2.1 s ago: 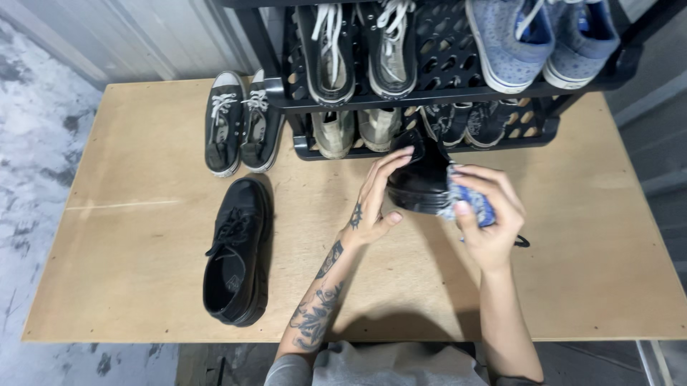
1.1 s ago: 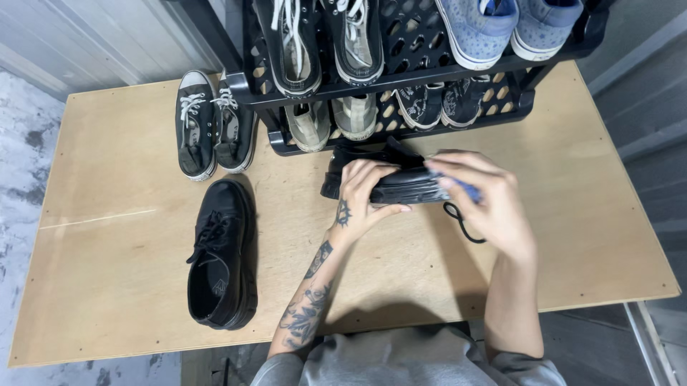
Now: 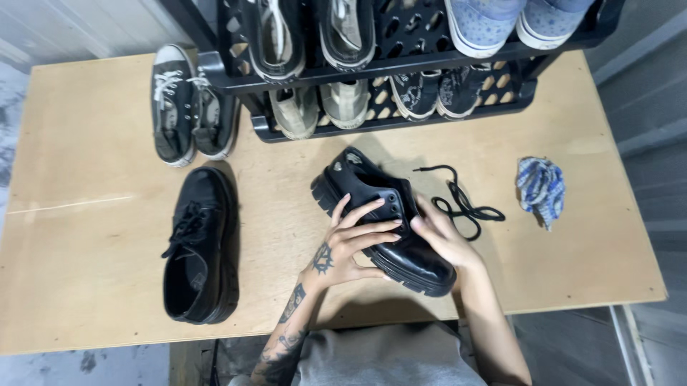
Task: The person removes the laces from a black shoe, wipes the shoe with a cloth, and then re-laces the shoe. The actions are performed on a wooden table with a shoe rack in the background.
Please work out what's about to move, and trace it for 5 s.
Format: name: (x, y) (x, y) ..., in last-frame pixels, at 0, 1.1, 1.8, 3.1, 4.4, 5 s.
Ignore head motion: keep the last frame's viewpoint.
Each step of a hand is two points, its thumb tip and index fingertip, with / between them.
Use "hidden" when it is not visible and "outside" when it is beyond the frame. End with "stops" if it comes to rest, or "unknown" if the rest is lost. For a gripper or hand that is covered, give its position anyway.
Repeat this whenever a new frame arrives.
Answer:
black leather shoe: (384, 223) (372, 208) stops
black shoelace: (465, 209) (465, 209) (465, 209) (455, 198) (447, 189) (444, 190)
left hand: (386, 280)/(394, 237) (362, 199)/(344, 159) (368, 188)/(344, 156) (341, 197)/(352, 186) (373, 225)/(368, 217) (381, 232)/(376, 220)
right hand: (418, 218)/(412, 190) (380, 211)/(395, 176) (396, 204)/(397, 178) (517, 180)/(515, 178) (407, 221)/(404, 212) (399, 226)/(397, 217)

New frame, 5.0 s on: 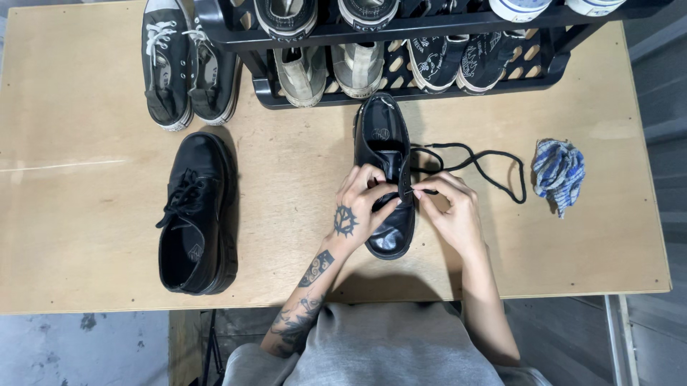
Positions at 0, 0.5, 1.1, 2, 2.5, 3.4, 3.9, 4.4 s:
left hand: (398, 201)/(395, 188) (397, 197)/(394, 190) (363, 198)/(360, 189) (361, 198)/(357, 190) (365, 201)/(360, 193) (358, 198)/(356, 195) (373, 198)/(367, 189) (358, 196)/(353, 194)
right hand: (417, 195)/(417, 186) (403, 204)/(415, 183) (396, 205)/(403, 186) (384, 197)/(386, 192) (378, 200)/(380, 194) (371, 209)/(379, 180) (373, 206)/(380, 175) (374, 206)/(384, 173)

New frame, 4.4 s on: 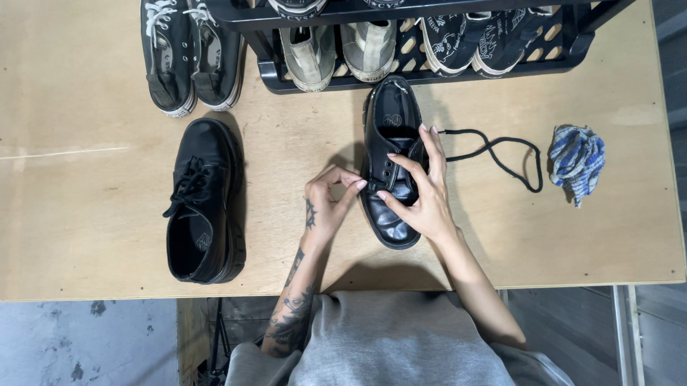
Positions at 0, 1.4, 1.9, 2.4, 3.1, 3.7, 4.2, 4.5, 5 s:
black shoelace: (487, 146) (481, 148) (476, 161) (463, 162) (444, 165) (436, 169) (435, 170) (437, 163) (470, 137)
left hand: (363, 183)/(358, 180) (305, 163)/(296, 163) (360, 177)/(352, 180) (386, 178)/(375, 177) (387, 190)/(377, 178) (350, 171)/(351, 169) (365, 172)/(363, 171) (365, 146)/(384, 152) (434, 5)/(447, 33)
right hand: (379, 194)/(390, 159) (379, 193)/(390, 158) (439, 171)/(443, 163) (425, 181)/(429, 171) (423, 177)/(421, 172) (419, 178)/(418, 172) (423, 175)/(422, 172) (461, 143)/(440, 147) outside/(511, 1)

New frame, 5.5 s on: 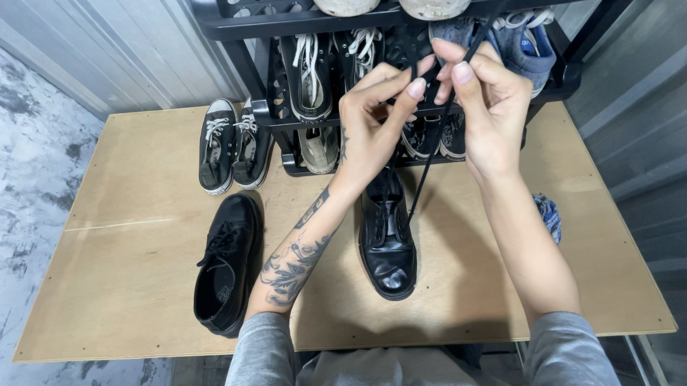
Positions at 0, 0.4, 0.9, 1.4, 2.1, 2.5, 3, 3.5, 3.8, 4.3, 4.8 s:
black shoelace: (424, 175) (424, 170) (417, 212) (418, 218) (367, 222) (420, 194) (420, 170) (420, 199) (415, 220) (421, 211) (425, 214)
left hand: (419, 85)/(426, 59) (392, 89)/(401, 80) (391, 220)/(376, 208) (370, 213)/(367, 211) (304, 143)/(315, 133) (353, 93)/(330, 45) (407, 60)/(420, 47) (370, 88)/(384, 100) (377, 202)/(365, 210) (376, 228)/(368, 223) (369, 228)/(365, 227)
right hand: (452, 65)/(438, 46) (448, 58)/(452, 23) (457, 161)/(455, 149) (436, 197)/(433, 188) (410, 201)/(406, 193) (446, 98)/(448, 92) (434, 20)/(439, 13) (490, 52)/(495, 57) (453, 174)/(452, 177) (415, 218)/(417, 218) (413, 219)/(415, 219)

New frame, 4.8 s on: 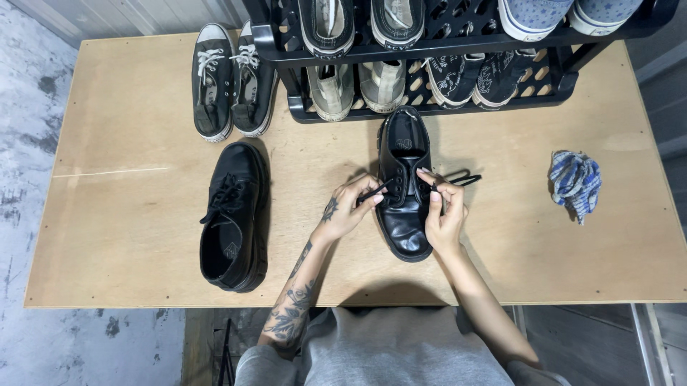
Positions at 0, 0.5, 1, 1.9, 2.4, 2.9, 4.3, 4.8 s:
black shoelace: (449, 182) (444, 190) (460, 139) (432, 190) (426, 198) (394, 204) (392, 206) (382, 204)
left hand: (384, 196)/(379, 194) (403, 117)/(408, 106) outside (286, 121)/(283, 121) (391, 200)/(373, 177) (395, 201)/(383, 193) (385, 196)/(384, 196) (339, 177)/(344, 183)
right hand: (435, 188)/(437, 188) (467, 115)/(471, 101) outside outside/(678, 108) (441, 191)/(441, 180) (410, 204)/(413, 195) (401, 205)/(402, 195) (404, 204)/(406, 192)

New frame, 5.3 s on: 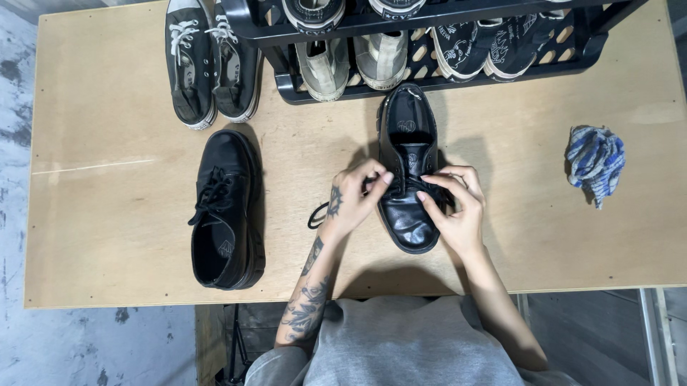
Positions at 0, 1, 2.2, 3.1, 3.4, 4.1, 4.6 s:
black shoelace: (403, 188) (390, 182) (386, 189) (368, 197) (366, 207) (438, 194) (437, 178)
left hand: (387, 175)/(382, 181) (306, 145)/(326, 155) (368, 177)/(360, 180) (374, 177)/(367, 167) (378, 177)/(372, 170) (427, 202)/(429, 193) (412, 212)/(405, 173)
right hand: (420, 194)/(426, 178) (443, 189)/(447, 181) (414, 202)/(421, 186) (379, 220)/(385, 213) (389, 228)/(390, 219) (490, 178)/(490, 178) (473, 171)/(472, 168)

